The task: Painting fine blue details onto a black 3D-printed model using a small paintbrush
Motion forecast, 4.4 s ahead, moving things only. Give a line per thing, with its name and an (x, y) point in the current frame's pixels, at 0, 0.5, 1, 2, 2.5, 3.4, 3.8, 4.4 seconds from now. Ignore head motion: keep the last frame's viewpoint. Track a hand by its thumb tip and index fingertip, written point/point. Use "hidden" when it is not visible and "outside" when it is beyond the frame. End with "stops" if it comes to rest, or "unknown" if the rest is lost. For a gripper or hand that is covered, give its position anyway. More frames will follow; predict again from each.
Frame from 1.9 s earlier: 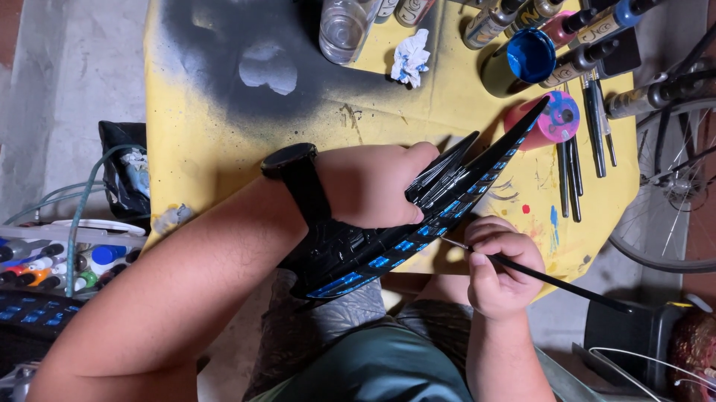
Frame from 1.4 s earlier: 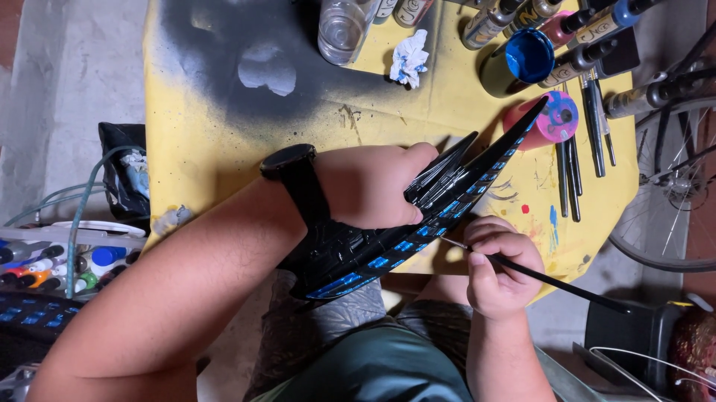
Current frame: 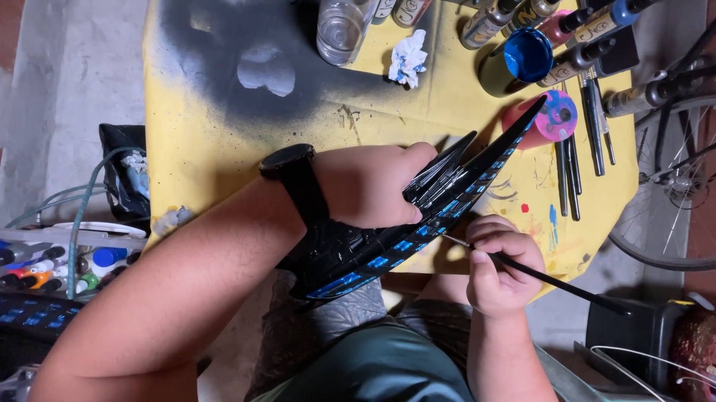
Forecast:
black wing-shaped model with blue details: (408, 229) (410, 226) (431, 187) (414, 197) (410, 211) (402, 209) stops
thin black paintbrush: (535, 274) (587, 264) (664, 172) (576, 256) (557, 274) (541, 269) (539, 266) (536, 263)
left hand: (416, 207)/(427, 156) (417, 211)/(427, 166) (446, 176)/(449, 128) (424, 195)/(436, 121) (419, 204)/(428, 138) (422, 202)/(426, 144) stops
right hand: (475, 248)/(481, 248) (555, 247)/(548, 238) (631, 143)/(628, 142) (528, 233)/(532, 230) (501, 238)/(502, 241) (491, 233)/(490, 234) (489, 230)/(486, 233) (487, 230)/(484, 230)

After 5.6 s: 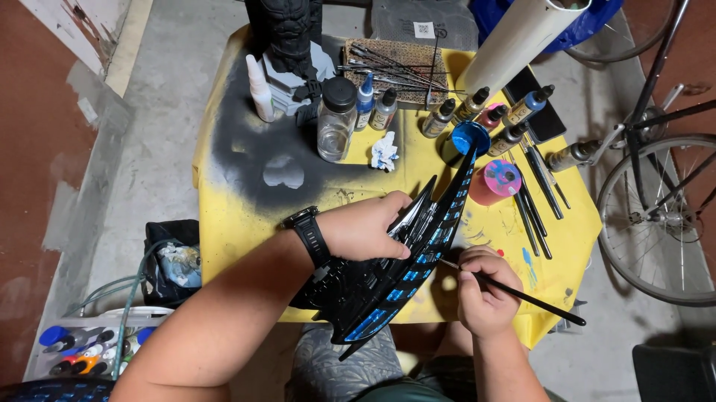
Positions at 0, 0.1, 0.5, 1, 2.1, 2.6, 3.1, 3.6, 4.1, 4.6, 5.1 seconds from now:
thin black paintbrush: (512, 291) (514, 292) (514, 290) (515, 290) (582, 210) (593, 232) (522, 294) (518, 291) stops
right hand: (467, 270)/(466, 271) (468, 270)/(467, 271) (468, 269)/(467, 271) (469, 268)/(468, 270) (544, 195)/(546, 190) (543, 208)/(545, 205) (472, 270)/(475, 272) (469, 268)/(472, 271) stops

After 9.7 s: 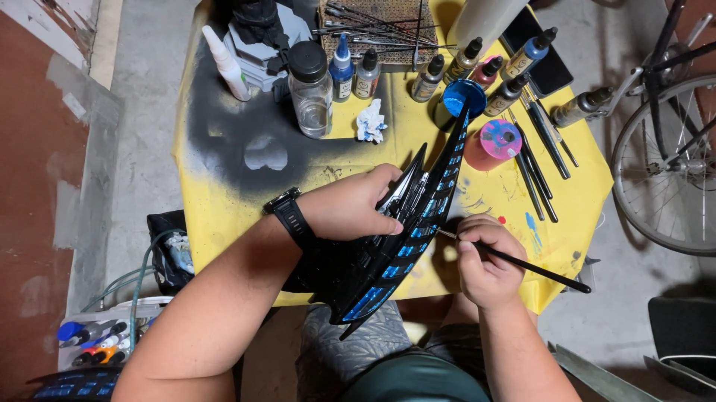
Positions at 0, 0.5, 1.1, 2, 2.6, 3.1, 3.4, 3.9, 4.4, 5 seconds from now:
thin black paintbrush: (514, 260) (513, 259) (513, 260) (583, 171) (532, 240) (525, 234) stops
right hand: (461, 237)/(464, 240) (460, 237)/(463, 239) (460, 239)/(462, 241) (545, 152)/(544, 148) (484, 223)/(487, 224) (477, 221)/(478, 223) stops

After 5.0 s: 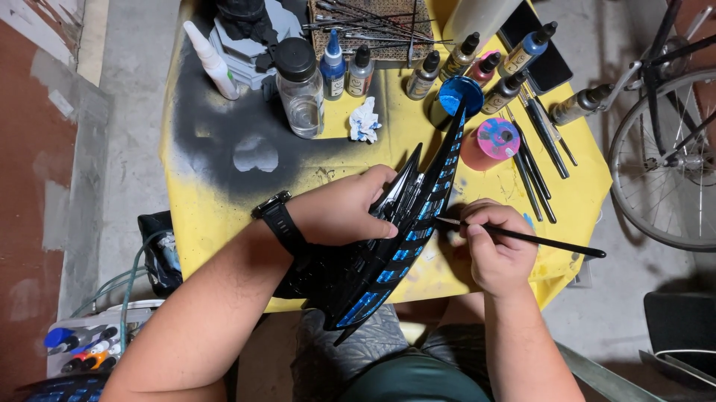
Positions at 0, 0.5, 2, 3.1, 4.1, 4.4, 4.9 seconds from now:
thin black paintbrush: (520, 236) (528, 209) stops
right hand: (469, 221)/(471, 224) (480, 205)/(477, 210) stops

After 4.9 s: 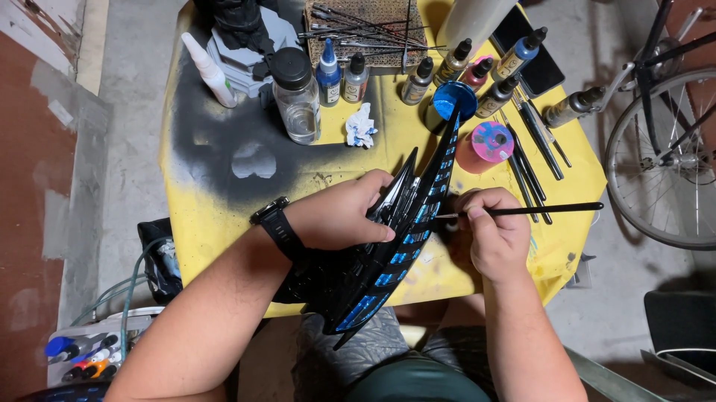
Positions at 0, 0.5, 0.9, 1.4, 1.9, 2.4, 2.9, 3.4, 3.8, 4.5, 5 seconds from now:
thin black paintbrush: (519, 211) (584, 224) (569, 176) (545, 224) (524, 227) (521, 227) (520, 226) (520, 226) (520, 224) (520, 223) (558, 226)
right hand: (472, 207)/(468, 213) (531, 187)/(526, 189) (537, 155)/(533, 154) (500, 205)/(498, 207) (475, 215)/(474, 218) (471, 214)/(470, 218) (472, 213)/(471, 217) (470, 215)/(470, 220) (469, 215)/(469, 219) (471, 212)/(470, 217) (505, 199)/(503, 200)

